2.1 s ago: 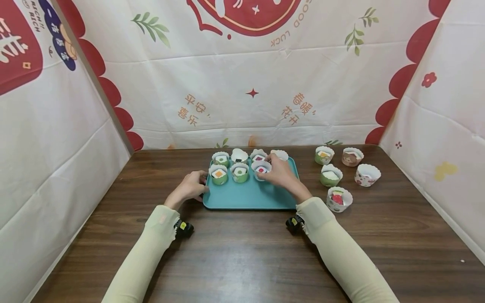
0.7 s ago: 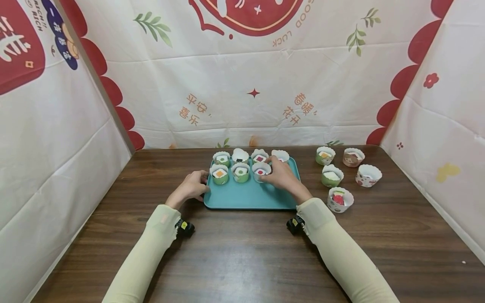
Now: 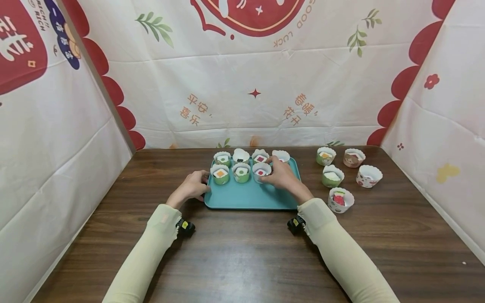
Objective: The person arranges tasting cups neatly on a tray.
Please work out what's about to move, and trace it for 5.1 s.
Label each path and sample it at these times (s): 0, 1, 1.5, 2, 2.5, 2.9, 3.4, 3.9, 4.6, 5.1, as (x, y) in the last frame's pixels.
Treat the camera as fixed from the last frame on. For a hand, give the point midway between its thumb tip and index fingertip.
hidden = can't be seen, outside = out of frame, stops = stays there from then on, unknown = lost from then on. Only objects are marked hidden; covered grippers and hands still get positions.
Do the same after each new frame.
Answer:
right hand: (270, 170) (275, 163) (284, 165) (305, 172) (327, 181) (338, 186) (342, 191) (346, 199) stops

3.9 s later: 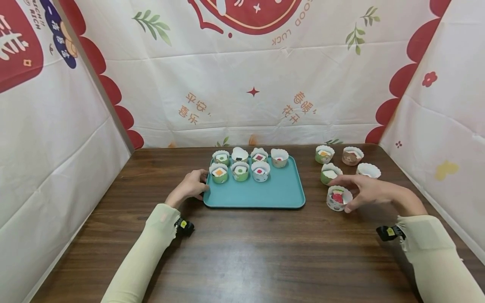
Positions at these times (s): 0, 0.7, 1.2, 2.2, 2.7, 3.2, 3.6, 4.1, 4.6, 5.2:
white patterned paper cup with red and green sushi: (339, 198) (340, 199) (338, 198) (335, 191) (330, 187) (322, 183) (310, 179) (303, 172) (297, 167) (288, 165)
right hand: (344, 197) (346, 200) (344, 198) (340, 190) (335, 186) (326, 184) (315, 179) (306, 173) (301, 168) (294, 164)

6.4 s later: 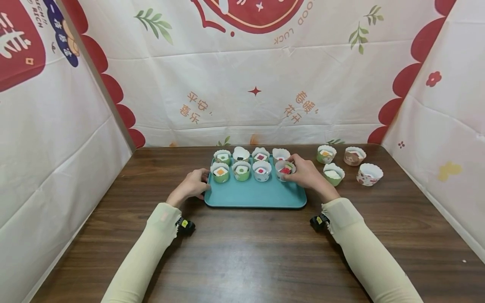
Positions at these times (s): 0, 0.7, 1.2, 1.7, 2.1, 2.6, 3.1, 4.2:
right hand: (293, 169) (293, 168) (294, 168) (296, 166) (302, 158) (332, 147) (364, 148) (372, 167)

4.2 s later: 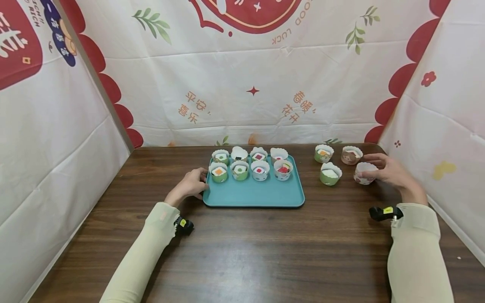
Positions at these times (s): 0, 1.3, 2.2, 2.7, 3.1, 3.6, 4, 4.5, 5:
white floral paper cup with pink-centered sushi: (366, 173) (364, 169) (360, 156) (354, 151) (342, 152) (333, 153) (327, 153) (325, 151) (316, 156)
right hand: (369, 166) (370, 166) (364, 154) (358, 149) (345, 149) (337, 150) (331, 151) (328, 150) (319, 154)

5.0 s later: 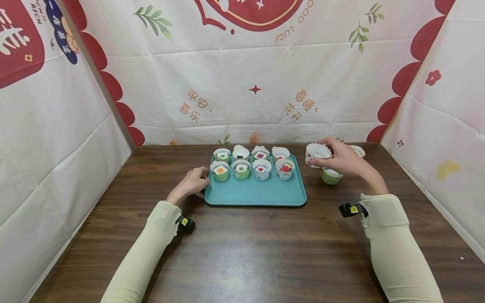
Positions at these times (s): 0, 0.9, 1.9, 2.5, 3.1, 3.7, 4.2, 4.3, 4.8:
white floral paper cup with pink-centered sushi: (318, 155) (287, 166) (240, 177) (221, 183) (218, 185) stops
right hand: (321, 153) (292, 163) (244, 176) (228, 181) (225, 182) (227, 180) (232, 176) (235, 175) (251, 168)

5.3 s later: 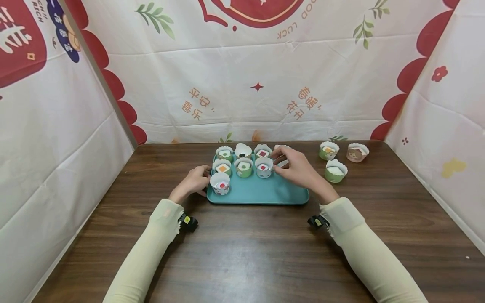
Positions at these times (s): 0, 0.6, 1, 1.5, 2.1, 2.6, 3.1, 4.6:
right hand: (280, 162) (321, 150) (338, 154) (338, 163) (338, 168) (339, 170) (339, 168) (335, 161)

